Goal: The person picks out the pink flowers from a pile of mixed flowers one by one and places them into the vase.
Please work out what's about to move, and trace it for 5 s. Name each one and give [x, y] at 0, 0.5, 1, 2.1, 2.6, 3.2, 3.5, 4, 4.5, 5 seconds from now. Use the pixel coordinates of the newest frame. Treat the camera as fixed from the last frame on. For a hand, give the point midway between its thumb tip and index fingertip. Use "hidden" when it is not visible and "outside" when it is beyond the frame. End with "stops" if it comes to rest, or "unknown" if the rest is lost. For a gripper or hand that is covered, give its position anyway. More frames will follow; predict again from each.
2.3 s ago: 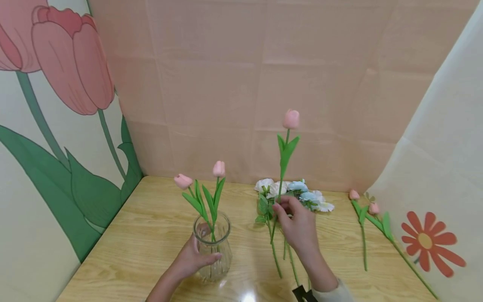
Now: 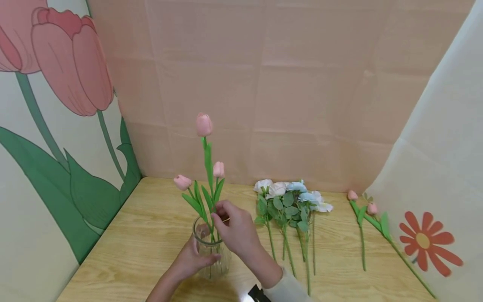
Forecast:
pink tulip with green leaves: [211, 183] [206, 189] [206, 207] stops
right hand: [225, 213] [223, 218] [226, 219] [256, 205] [270, 206] [284, 207] [291, 206] [309, 205] [321, 206] [335, 210]

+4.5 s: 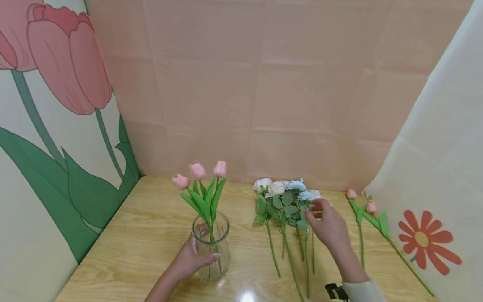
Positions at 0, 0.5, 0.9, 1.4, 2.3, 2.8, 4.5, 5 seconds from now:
pink tulip with green leaves: [360, 226] [360, 226] [360, 226] [360, 226] [360, 226] [360, 226] hidden [360, 215]
right hand: [320, 205] [334, 209] [343, 213] [352, 217] [365, 226] [367, 232] unknown

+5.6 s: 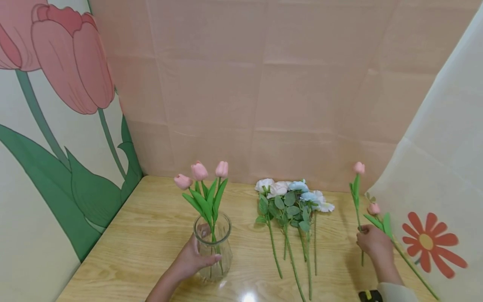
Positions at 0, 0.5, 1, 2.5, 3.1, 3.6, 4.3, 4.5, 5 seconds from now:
pink tulip with green leaves: [357, 209] [348, 202] [336, 196] [293, 177] [273, 174] [257, 169] [242, 163] [240, 161] [235, 160]
right hand: [373, 231] [363, 226] [350, 222] [305, 210] [285, 207] [266, 205] [249, 199] [245, 196] [238, 195]

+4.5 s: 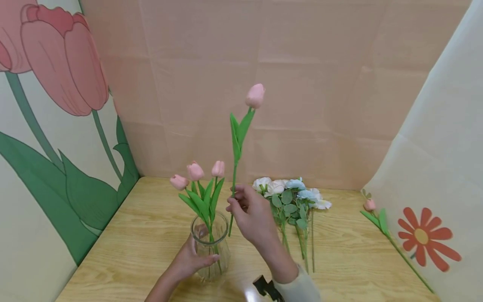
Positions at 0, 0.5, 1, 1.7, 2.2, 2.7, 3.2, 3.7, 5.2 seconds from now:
pink tulip with green leaves: [236, 160] [232, 160] [228, 170] [214, 207] stops
right hand: [241, 195] [235, 194] [232, 201] [230, 211] [233, 212] [239, 209] [247, 208] [259, 208] [301, 212]

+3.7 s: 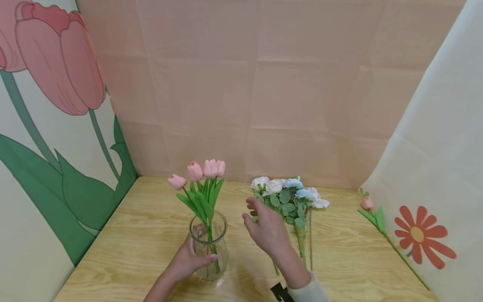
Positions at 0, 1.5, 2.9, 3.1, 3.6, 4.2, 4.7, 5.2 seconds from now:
right hand: [257, 207] [299, 211] [325, 215] [329, 216] [342, 220] [355, 223] [365, 227] [373, 229]

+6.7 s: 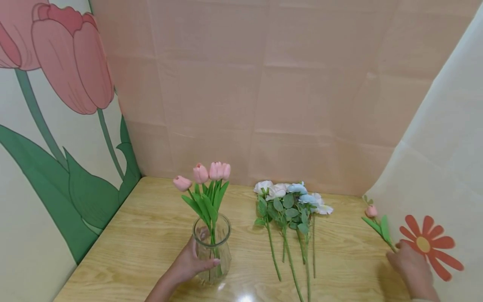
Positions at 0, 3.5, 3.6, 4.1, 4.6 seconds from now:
pink tulip with green leaves: [392, 246] hidden [388, 231] [386, 227] [378, 221]

